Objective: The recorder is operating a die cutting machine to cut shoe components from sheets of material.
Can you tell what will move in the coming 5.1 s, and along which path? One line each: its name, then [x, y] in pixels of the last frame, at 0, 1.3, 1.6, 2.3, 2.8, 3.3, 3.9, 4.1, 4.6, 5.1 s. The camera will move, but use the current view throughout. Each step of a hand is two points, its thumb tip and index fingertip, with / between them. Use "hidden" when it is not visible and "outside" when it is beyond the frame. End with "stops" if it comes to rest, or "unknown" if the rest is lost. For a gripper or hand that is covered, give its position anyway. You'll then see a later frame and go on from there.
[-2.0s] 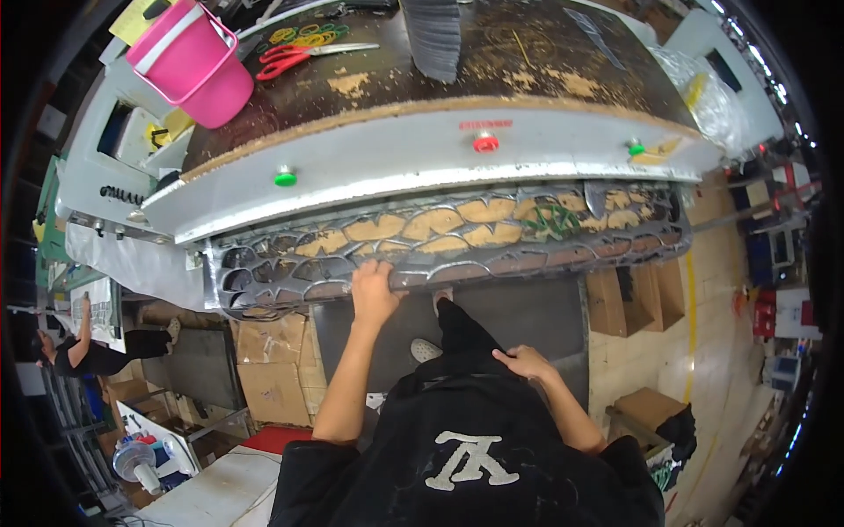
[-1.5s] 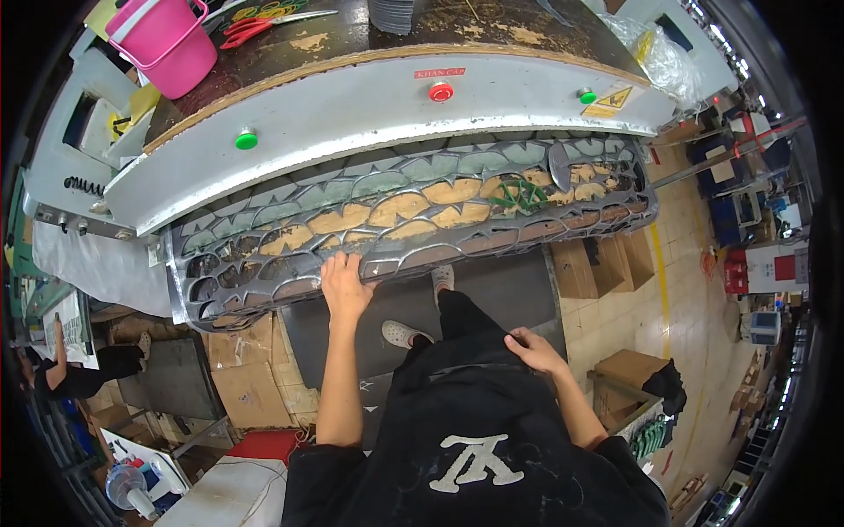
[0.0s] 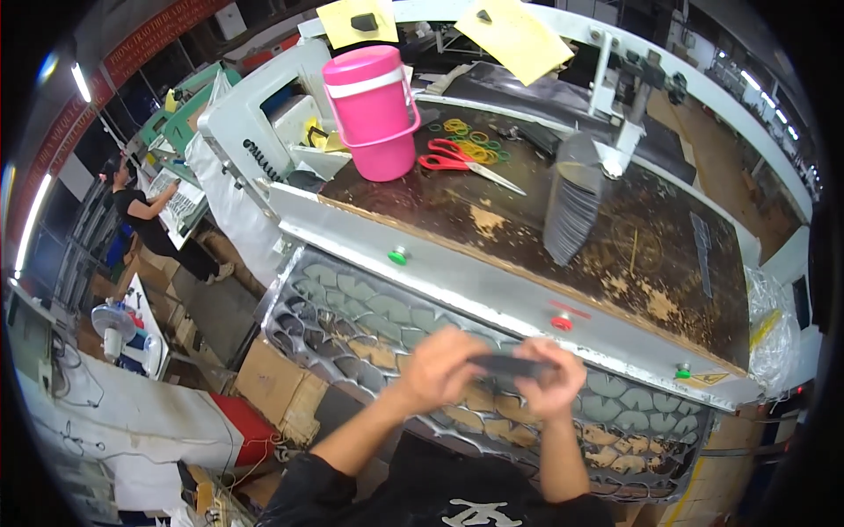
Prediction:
small stack of grey cut pieces: [508, 366] [475, 228] [469, 233] [457, 233] [450, 224] [452, 223] [460, 218] [460, 219] [452, 218] [447, 216]
left hand: [482, 370]/[485, 348] [434, 241]/[453, 193] [433, 238]/[451, 188] [427, 248]/[448, 190] [427, 250]/[448, 190] [430, 249]/[446, 186] [438, 181]/[424, 184] [429, 176]/[416, 185] [419, 171]/[411, 183] [412, 164]/[407, 178]
right hand: [509, 375]/[533, 343] [462, 247]/[480, 192] [463, 247]/[479, 195] [455, 251]/[476, 200] [448, 267]/[480, 204] [449, 257]/[482, 196] [463, 249]/[483, 190] [463, 249]/[479, 190] [456, 248]/[479, 189] [455, 261]/[476, 191]

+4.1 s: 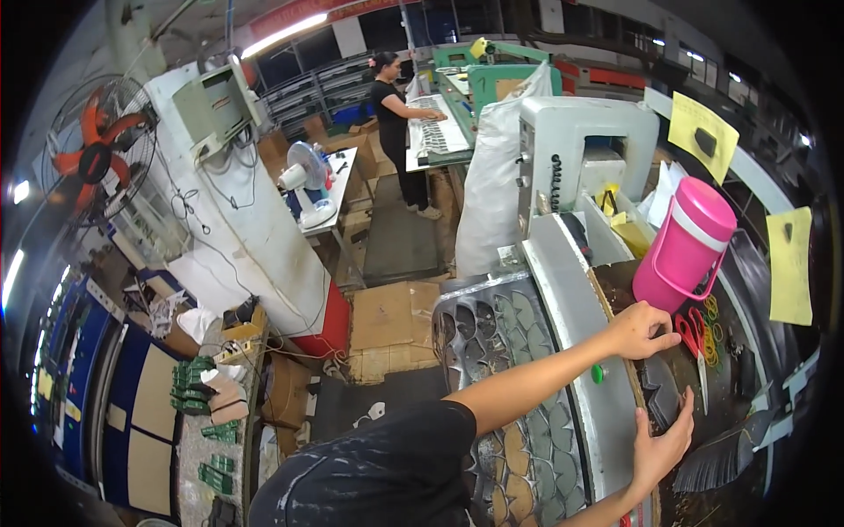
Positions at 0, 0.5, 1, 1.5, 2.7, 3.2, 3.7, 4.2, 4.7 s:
small stack of grey cut pieces: [661, 391] [658, 387] [659, 385] [659, 385] [671, 409] [677, 415] [679, 423] [674, 414] [677, 416]
left hand: [676, 343]/[661, 337] [674, 332]/[660, 332] [673, 319]/[660, 325] [675, 321]/[660, 324] [687, 375]/[663, 358] [699, 359]/[675, 359] [698, 358]/[679, 357] [696, 364]/[676, 364] [699, 368]/[681, 366]
right hand: [642, 414]/[691, 386] [639, 410]/[691, 385] [631, 418]/[690, 386] [636, 415]/[692, 386] [665, 418]/[708, 409] [673, 417]/[704, 421] [675, 432]/[706, 435] [666, 416]/[694, 426] [667, 413]/[695, 424]

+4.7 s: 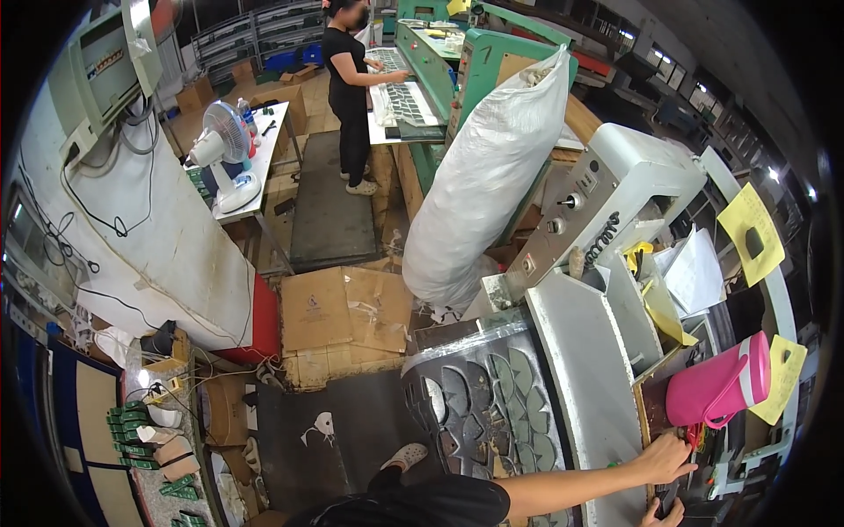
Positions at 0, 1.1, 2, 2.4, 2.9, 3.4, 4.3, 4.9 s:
small stack of grey cut pieces: [667, 497] hidden [664, 497] [663, 492] [661, 494] [663, 517] [670, 497] [662, 494]
left hand: [692, 465]/[676, 455] [690, 465]/[674, 456] [687, 469]/[669, 459] [658, 499]/[688, 462] [652, 498]/[689, 471] [654, 507]/[680, 486] [653, 505]/[679, 484] [640, 498]/[668, 478]
right hand: [658, 491]/[676, 496] [666, 490]/[676, 496] [642, 513]/[679, 492] [643, 513]/[679, 492] [642, 511]/[677, 490] [646, 520]/[675, 508] [664, 496]/[682, 490] [659, 494]/[680, 486]

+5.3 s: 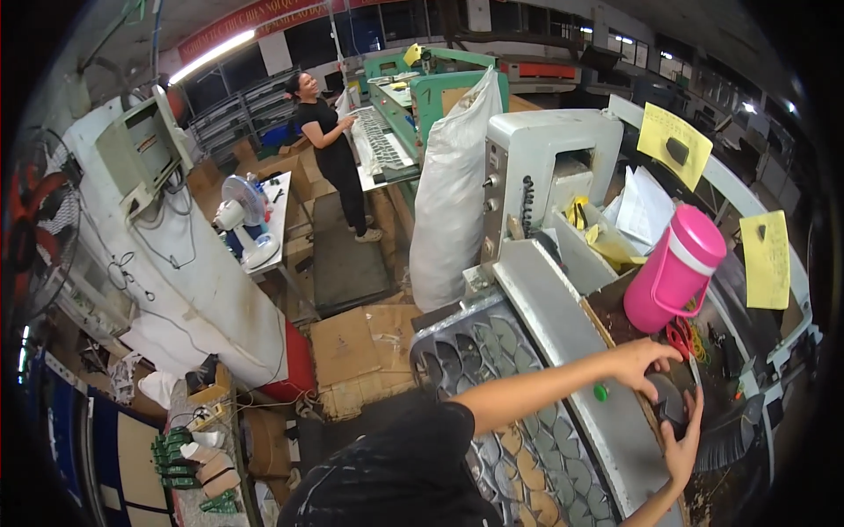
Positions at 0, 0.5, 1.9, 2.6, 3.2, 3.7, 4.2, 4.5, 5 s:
small stack of grey cut pieces: [667, 401] [661, 402] [660, 404] [656, 393] [654, 389] [659, 408] stops
dark grey sheet with cut-out holes: [514, 441] [514, 441] [514, 441] [514, 441] [514, 441] [514, 441] [514, 441] [522, 478] [511, 485]
left hand: [647, 402]/[679, 356] [643, 403]/[654, 388] [639, 407]/[658, 385] [625, 381]/[643, 360] [624, 380]/[643, 358] [641, 408]/[654, 393] [512, 427]/[519, 414] [449, 440]/[456, 427] [444, 470]/[446, 451]
right hand: [664, 428]/[698, 386] [666, 422]/[673, 404] [658, 424]/[680, 392] [644, 412]/[671, 384] [642, 412]/[680, 379] [649, 432]/[680, 395] [588, 478]/[608, 478] [466, 488]/[489, 486] [447, 497]/[470, 497]

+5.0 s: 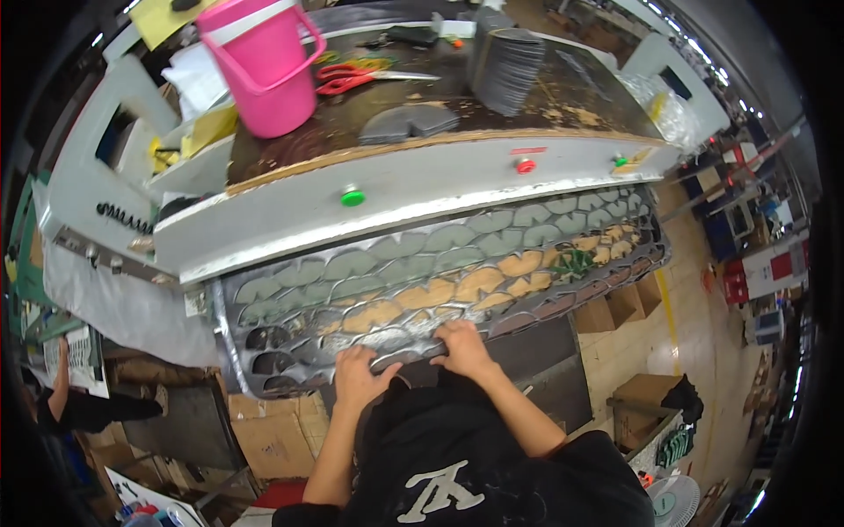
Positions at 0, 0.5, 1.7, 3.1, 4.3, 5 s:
dark grey sheet with cut-out holes: [435, 290] [482, 277] [380, 305] [392, 285] [379, 285] [376, 285]
green cutting die: [572, 263] [571, 261] hidden [531, 195] stops
left hand: [398, 365]/[375, 360] [419, 319]/[412, 320] [409, 261]/[396, 260] [397, 243]/[387, 247] [400, 247]/[383, 232] [390, 240]/[382, 234]
right hand: [433, 361]/[436, 338] [567, 280]/[580, 253] [516, 195]/[541, 183] [562, 209]/[569, 210] [561, 209]/[567, 201] [558, 201]/[561, 189]

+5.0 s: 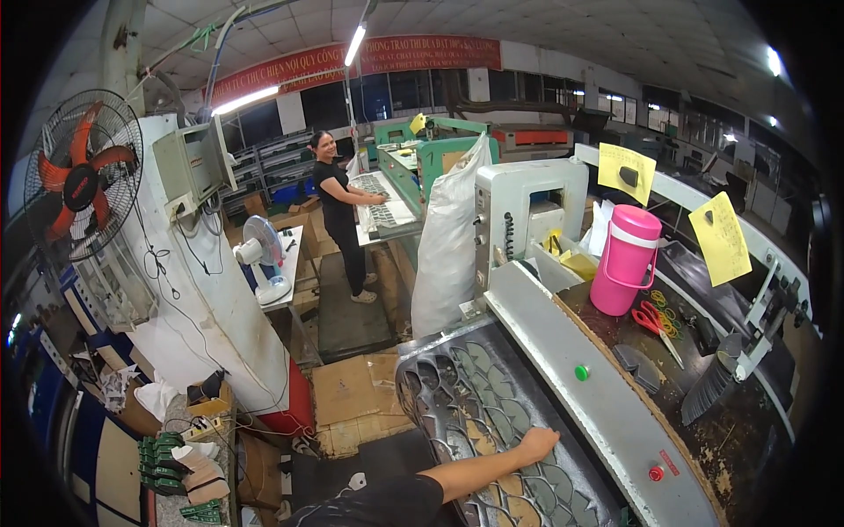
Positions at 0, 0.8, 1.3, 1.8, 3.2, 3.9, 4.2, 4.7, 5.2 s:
dark grey sheet with cut-out holes: [508, 448] [515, 465] [512, 478] [513, 485] outside outside [532, 510] [505, 492] [506, 465]
left hand: [550, 442]/[554, 435] [550, 450]/[557, 437] [552, 452]/[560, 442] [548, 450]/[557, 440] [526, 442]/[539, 440] [518, 453]/[530, 448] [454, 446]/[455, 441] [403, 400]/[402, 397] [409, 377]/[403, 371]

